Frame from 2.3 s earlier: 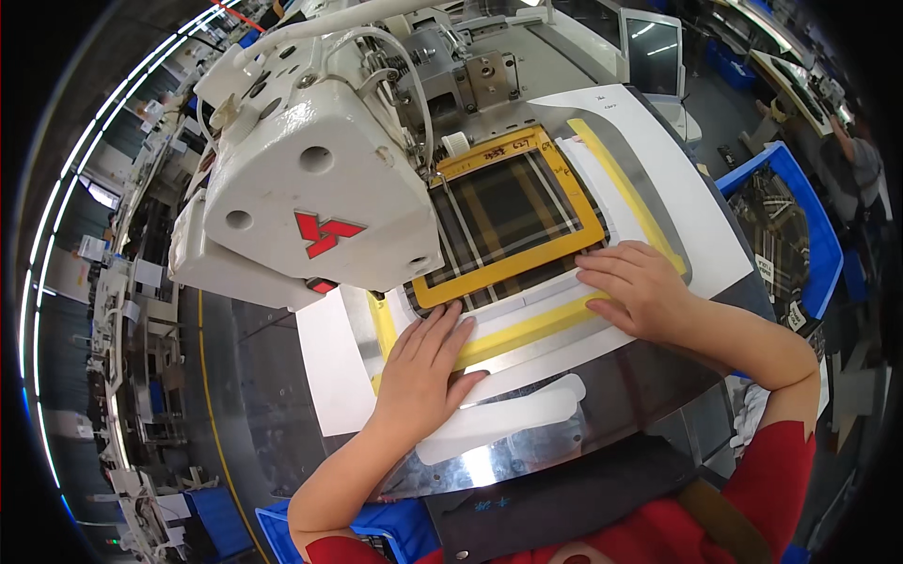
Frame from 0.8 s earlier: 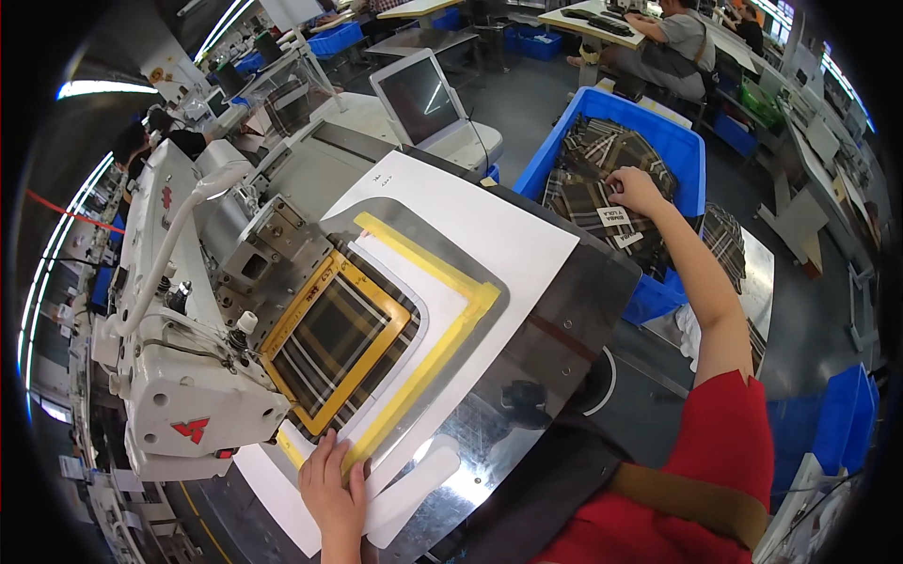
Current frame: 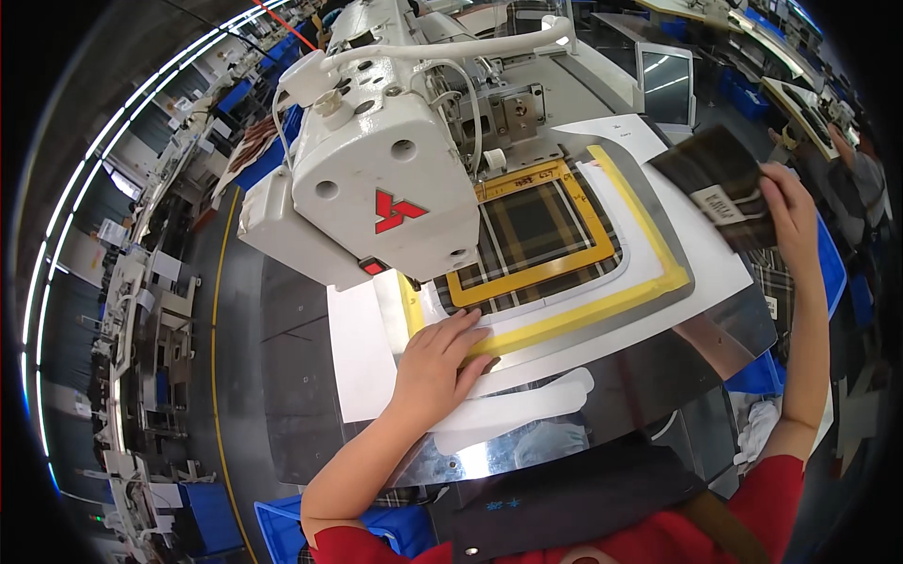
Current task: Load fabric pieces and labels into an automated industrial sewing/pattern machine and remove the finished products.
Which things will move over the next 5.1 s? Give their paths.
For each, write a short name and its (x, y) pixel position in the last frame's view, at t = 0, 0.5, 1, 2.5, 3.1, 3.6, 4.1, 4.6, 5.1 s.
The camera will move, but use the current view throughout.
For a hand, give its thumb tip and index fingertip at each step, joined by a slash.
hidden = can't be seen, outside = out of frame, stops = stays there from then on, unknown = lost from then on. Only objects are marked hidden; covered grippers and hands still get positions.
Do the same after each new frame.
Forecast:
plaid fabric panel: (533, 237) (533, 237) (533, 237) (533, 237) (533, 237) (533, 224) (503, 288) (499, 319) (524, 290)
plaid pocket piece with label: (717, 186) (529, 237) (516, 238) (518, 232) (526, 224) (523, 225) (510, 265) (505, 298) (520, 286)
left hand: (486, 359)/(481, 331) (421, 282)/(421, 264) (441, 264)/(442, 231) (447, 265)/(457, 244) (447, 264)/(456, 239) (442, 262)/(453, 235) (431, 284)/(435, 263) (420, 298)/(412, 276) (497, 348)/(494, 299)
right hand: (763, 180)/(757, 170) (495, 209)/(497, 203) (485, 240)/(484, 230) (500, 307)/(490, 291) (499, 297)/(495, 285) (498, 302)/(491, 289) (486, 281)/(475, 260) (493, 311)/(478, 286) (588, 288)/(579, 258)

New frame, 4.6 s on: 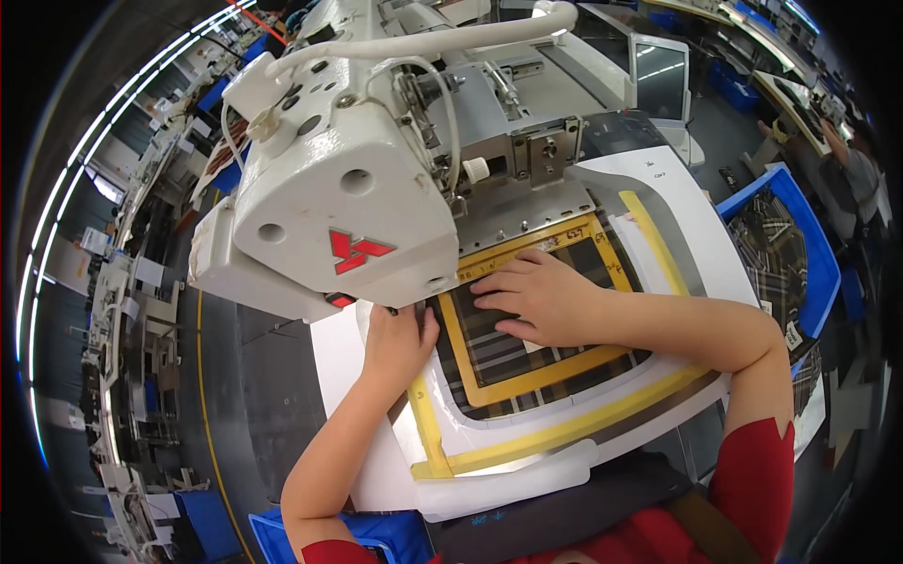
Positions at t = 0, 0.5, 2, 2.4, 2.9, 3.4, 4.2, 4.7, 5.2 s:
plaid fabric panel: (522, 345) (542, 315) (531, 327) (548, 324) (525, 330) (514, 330) (496, 334) (479, 321) (435, 320)
plaid pocket piece with label: (525, 321) (536, 312) (522, 327) (525, 323) (515, 321) (507, 323) (487, 326) (472, 315) (427, 308)
left hand: (426, 313)/(417, 290) (510, 364)/(507, 316) (507, 369)/(499, 324) (543, 349)/(537, 307) (560, 328)/(554, 285) (555, 328)/(547, 287) unknown
right hand: (504, 326)/(489, 302) (597, 300)/(588, 271) (581, 314)/(571, 284) (577, 317)/(566, 284) (577, 311)/(564, 281) (599, 365)/(584, 341) (580, 370)/(563, 347) (565, 345)/(546, 326) (538, 317)/(520, 295)

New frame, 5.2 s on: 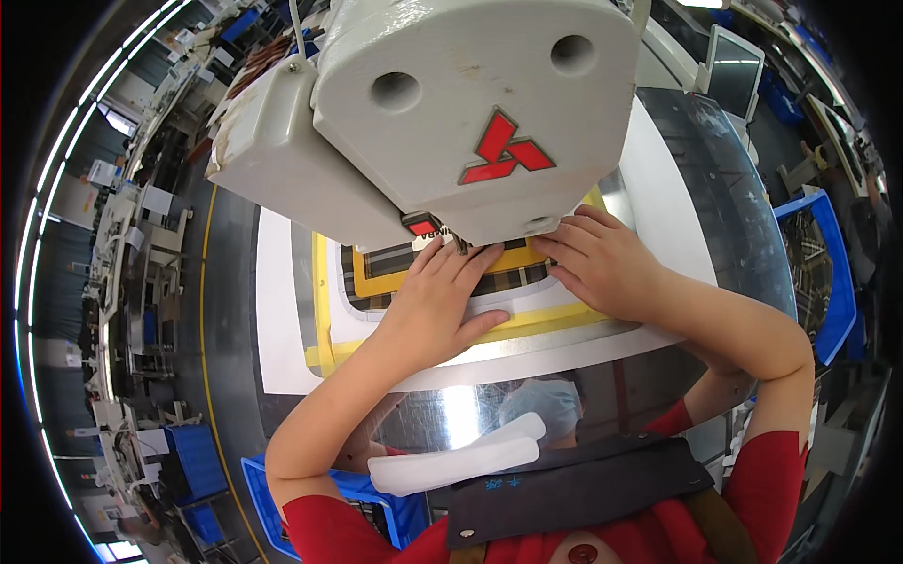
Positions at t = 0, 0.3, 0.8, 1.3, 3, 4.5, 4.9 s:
plaid fabric panel: (437, 257) (431, 257) (438, 243) (433, 235) (170, 363) hidden hidden
plaid pocket piece with label: (430, 243) (424, 243) (427, 232) (430, 229) (172, 355) hidden hidden
stack of white strips: (456, 458) (473, 427) (528, 390) (489, 403) (447, 410) (443, 424) (443, 424)
single white strip: hidden hidden hidden hidden (458, 414) (454, 262) (471, 234)
left hand: (506, 320)/(497, 251) (495, 470)/(520, 407) (560, 398)/(593, 358) (515, 345)/(532, 318) (182, 437)/(158, 417) (457, 295)/(443, 272) (485, 321)/(469, 258)
right hand: (555, 272)/(539, 243) (551, 263)/(534, 235) (538, 250)/(529, 201) (543, 252)/(532, 201) (525, 390)/(515, 367) (483, 249)/(507, 238) (501, 239)/(530, 225)

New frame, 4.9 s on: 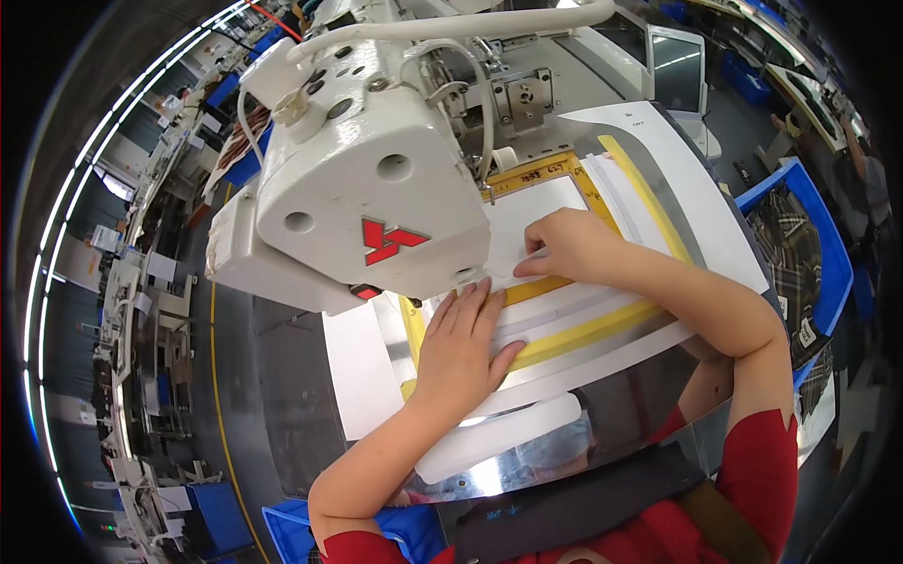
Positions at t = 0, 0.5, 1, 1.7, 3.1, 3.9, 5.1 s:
single white strip: (501, 271) (520, 259) (506, 262) (513, 267) (529, 261) stops
plaid fabric panel: hidden hidden hidden hidden (371, 477) (358, 365) (430, 347)
left hand: (519, 343)/(498, 292) (512, 343)/(491, 293) (513, 337)/(501, 289) (530, 363)/(535, 338) (316, 468)/(316, 456) (379, 316)/(364, 300) (354, 312)/(347, 277)
right hand: (521, 272)/(543, 258) (576, 246)/(600, 234) (487, 252)/(481, 239) (536, 274)/(534, 261) (584, 425)/(546, 411) (537, 430)/(503, 413) (531, 332)/(509, 317)

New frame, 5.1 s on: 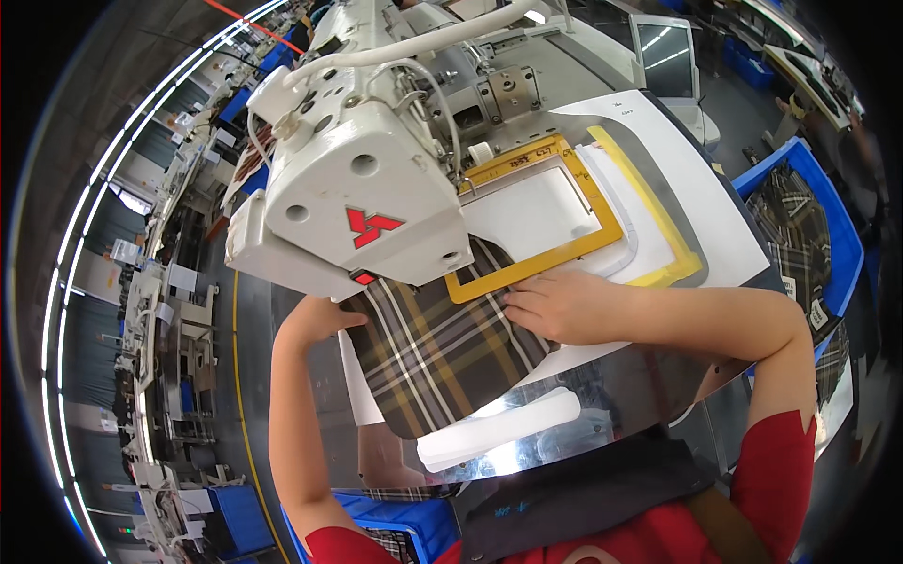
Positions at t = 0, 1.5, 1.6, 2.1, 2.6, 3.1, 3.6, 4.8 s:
plaid fabric panel: (440, 338) (540, 232) (533, 223) (529, 222) (530, 231) (532, 232) (529, 232) (543, 219)
plaid pocket piece with label: hidden hidden hidden hidden hidden hidden (797, 265) (596, 234)
left hand: (369, 309)/(361, 277) (413, 234)/(401, 218) (414, 231)/(402, 217) (498, 359)/(495, 320) (506, 362)/(498, 323) (506, 355)/(492, 325) (482, 355)/(476, 328) (438, 316)/(430, 298)
right hand: (536, 319)/(513, 305) (573, 146)/(573, 143) (567, 135)/(566, 128) (617, 297)/(611, 276) (609, 309)/(604, 286) (615, 308)/(608, 285) (605, 306)/(602, 285) (588, 184)/(588, 177)

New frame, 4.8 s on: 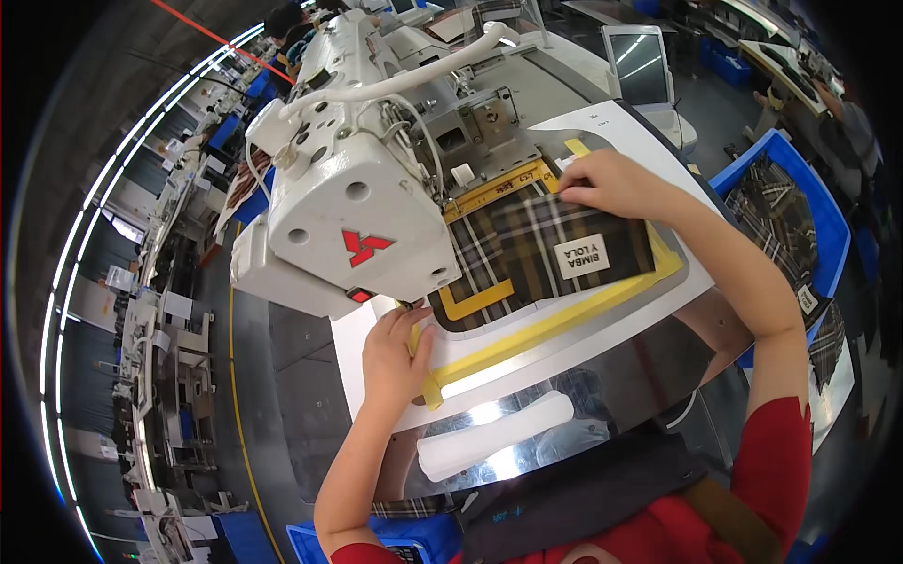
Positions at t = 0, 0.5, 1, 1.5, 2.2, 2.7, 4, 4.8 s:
plaid fabric panel: (483, 268) (483, 268) (483, 268) (483, 268) (483, 268) (483, 268) (488, 267) (490, 242)
plaid pocket piece with label: (576, 243) (495, 250) (518, 236) (517, 235) (516, 230) (518, 228) (508, 269) (506, 263)
left hand: (429, 331)/(420, 315) (433, 281)/(423, 243) (448, 292)/(441, 256) (451, 287)/(446, 263) (440, 276)/(445, 253) (441, 265)/(447, 240) (423, 280)/(418, 265) (469, 308)/(464, 272)
right hand: (565, 196)/(564, 189) (475, 216)/(474, 210) (495, 317)/(477, 303) (494, 317)/(476, 301) (497, 312)/(481, 298) (499, 300)/(484, 288) (481, 277)/(463, 259) (557, 232)/(543, 204)

